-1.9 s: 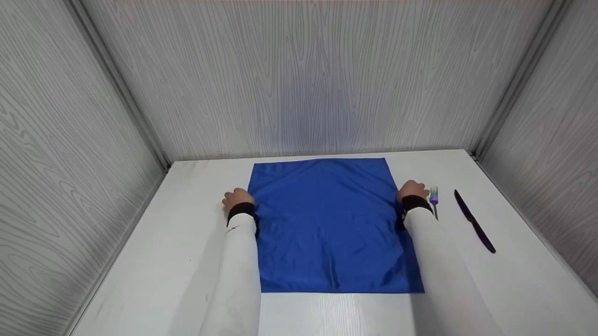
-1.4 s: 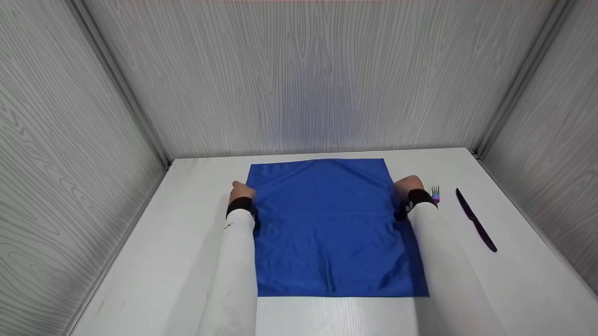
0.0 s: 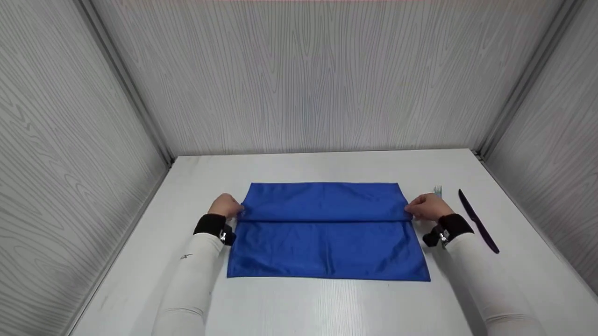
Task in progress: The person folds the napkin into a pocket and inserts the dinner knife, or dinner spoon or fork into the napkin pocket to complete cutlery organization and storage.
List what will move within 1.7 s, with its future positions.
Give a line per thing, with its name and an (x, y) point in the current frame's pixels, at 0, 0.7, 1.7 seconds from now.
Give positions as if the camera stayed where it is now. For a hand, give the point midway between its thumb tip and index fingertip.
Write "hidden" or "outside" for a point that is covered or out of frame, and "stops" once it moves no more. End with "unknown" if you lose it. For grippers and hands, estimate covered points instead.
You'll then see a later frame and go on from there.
left hand: (236, 203) (244, 191) (247, 182)
right hand: (405, 202) (399, 191) (394, 182)

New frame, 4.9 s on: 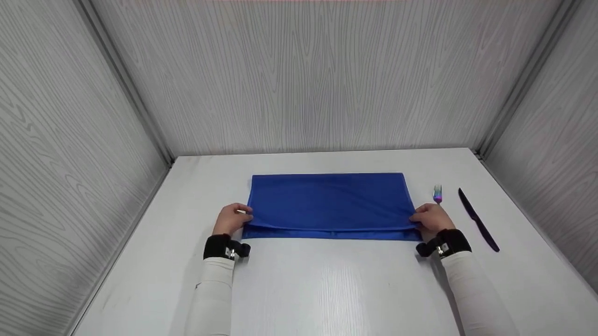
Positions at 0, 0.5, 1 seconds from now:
left hand: (248, 210) (248, 219) (250, 223)

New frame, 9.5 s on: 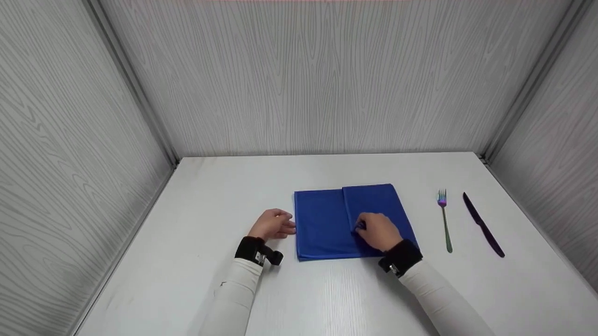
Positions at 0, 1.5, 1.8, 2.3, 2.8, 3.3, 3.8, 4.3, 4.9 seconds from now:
blue cloth napkin: (349, 222) (337, 221) stops
left hand: (287, 212) (288, 214) (288, 213) (288, 213) (288, 214) (291, 221) (310, 242) (307, 251) (305, 252)
right hand: (352, 225) (300, 228) (298, 232) (304, 240) (301, 242) (295, 255) (347, 221) (364, 250) (364, 255)

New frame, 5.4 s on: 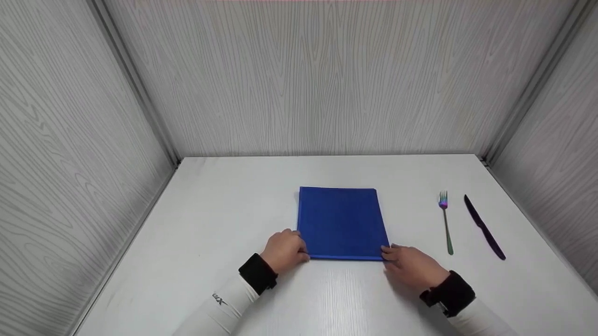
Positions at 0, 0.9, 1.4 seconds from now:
left hand: (304, 253) (306, 228) (319, 242)
right hand: (378, 257) (375, 245) (372, 222)

